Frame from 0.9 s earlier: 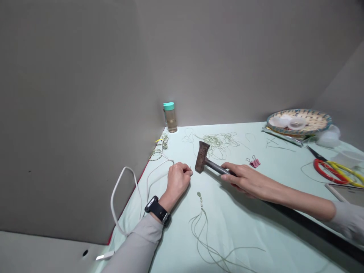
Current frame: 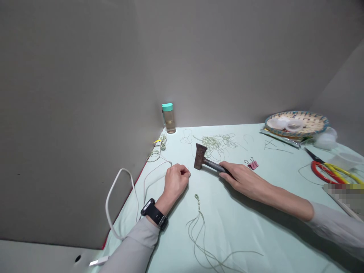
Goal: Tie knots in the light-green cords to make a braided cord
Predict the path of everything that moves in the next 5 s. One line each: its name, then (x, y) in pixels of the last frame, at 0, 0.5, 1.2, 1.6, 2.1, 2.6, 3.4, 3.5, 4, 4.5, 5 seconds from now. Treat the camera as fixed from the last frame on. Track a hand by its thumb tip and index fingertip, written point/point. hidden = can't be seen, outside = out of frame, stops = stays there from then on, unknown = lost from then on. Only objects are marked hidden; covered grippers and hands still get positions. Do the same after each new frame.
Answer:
rusty axe with long black handle: (215, 166) (213, 164) (223, 162) (223, 162) (219, 160) (217, 159) (205, 164) stops
right hand: (219, 173)/(219, 171) (213, 164)/(212, 159) (185, 173)/(187, 171) (192, 167)/(193, 162) (222, 167)/(224, 163) (217, 165)/(219, 163) (206, 168)/(199, 163) (206, 169)/(197, 162) (206, 166)/(198, 162) stops

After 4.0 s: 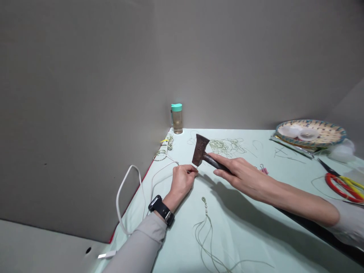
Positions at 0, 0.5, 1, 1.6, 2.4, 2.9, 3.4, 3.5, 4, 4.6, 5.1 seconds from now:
rusty axe with long black handle: (215, 163) (215, 165) (216, 165) (215, 165) (219, 168) (217, 168) (218, 165) (218, 168) (228, 170) (221, 169) (218, 166)
right hand: (216, 169)/(207, 164) (215, 169)/(206, 165) (217, 168)/(209, 165) (216, 168)/(208, 165) (217, 171)/(210, 167) (216, 172)/(208, 164) (217, 170)/(209, 159) (216, 172)/(209, 162) (225, 173)/(217, 164) (220, 172)/(212, 163) (216, 170)/(209, 161)

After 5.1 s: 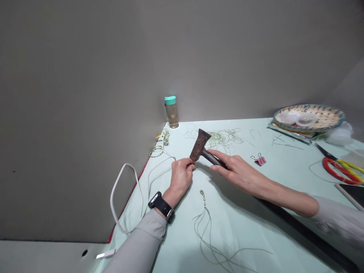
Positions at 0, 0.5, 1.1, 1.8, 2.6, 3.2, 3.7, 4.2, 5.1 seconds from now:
rusty axe with long black handle: (214, 159) (213, 157) (225, 162) (209, 157) (208, 155) (206, 152) (208, 151) (208, 150) (226, 161)
thin metal needle: (194, 163) (194, 162) (191, 158) (190, 160) (191, 158) (190, 157) (191, 158) (190, 157) (188, 154)
left hand: (197, 161)/(195, 163) (198, 161)/(196, 162) (194, 156)/(192, 156) stops
right hand: (213, 163)/(205, 154) (212, 162)/(205, 152) (223, 166)/(217, 153) (207, 161)/(200, 153) (205, 158)/(203, 154) (203, 157)/(203, 157) (202, 156)/(204, 157) (203, 155)/(204, 155) (223, 166)/(219, 155)

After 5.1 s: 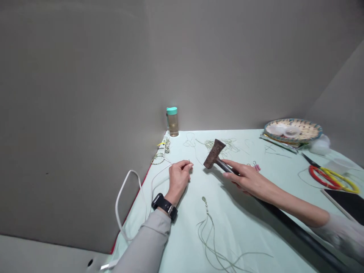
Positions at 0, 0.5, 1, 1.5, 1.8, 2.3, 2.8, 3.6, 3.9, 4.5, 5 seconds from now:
rusty axe with long black handle: (226, 168) (244, 180) (245, 180) (244, 180) (239, 181) (241, 174) (244, 176) (244, 174) (252, 172) stops
thin metal needle: (190, 162) (211, 170) (208, 172) (204, 176) (203, 174) (211, 174) (223, 181) (211, 184) (209, 183) (207, 182) (206, 180)
left hand: (194, 161)/(194, 164) (210, 164)/(211, 166) (205, 167)/(205, 171) (201, 170)/(199, 174) (202, 170)/(199, 173) (209, 169)/(206, 175) (218, 174)/(216, 179) (209, 178)/(206, 180) (208, 179)/(205, 181) (208, 176)/(205, 178) (206, 176)/(203, 177)
right hand: (223, 172)/(219, 162) (238, 184)/(234, 173) (239, 184)/(235, 173) (239, 183)/(234, 173) (236, 187)/(228, 176) (242, 179)/(234, 168) (243, 180)/(235, 170) (243, 174)/(237, 167) (220, 182)/(217, 179) (208, 183)/(210, 182) (207, 180)/(209, 180)

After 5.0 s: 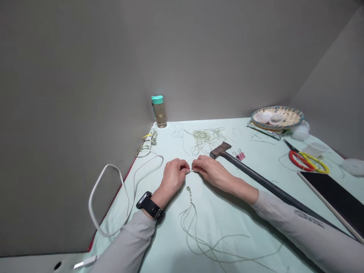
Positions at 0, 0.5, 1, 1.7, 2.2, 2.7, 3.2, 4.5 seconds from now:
left hand: (191, 167)/(189, 168) (192, 167)/(189, 168) (192, 167)/(189, 169) (191, 167)/(187, 168) (190, 167)/(187, 168) (190, 168)/(187, 167) (190, 168)/(188, 168) (190, 181)/(189, 177)

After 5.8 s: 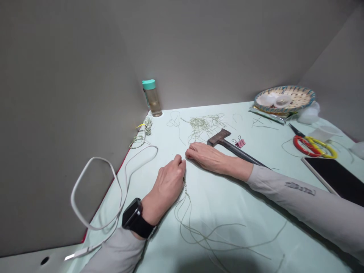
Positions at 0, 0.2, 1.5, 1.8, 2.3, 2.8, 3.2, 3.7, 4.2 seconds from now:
rusty axe with long black handle: (232, 149) (232, 149) (232, 149) (232, 149) (232, 149) (227, 145) (220, 146) (204, 148) (197, 151)
left hand: (183, 172)/(183, 168) (184, 170)/(184, 166) (185, 161)/(183, 161) (185, 161)/(183, 161) (186, 159)/(182, 160) (186, 158)/(183, 159) unknown
right hand: (189, 160)/(189, 157) (189, 160)/(188, 158) (189, 162)/(188, 160) (189, 162)/(189, 160) (196, 153)/(196, 150) (224, 148)/(230, 147) (212, 148)/(214, 147) (201, 155)/(201, 153) (195, 158)/(197, 155)

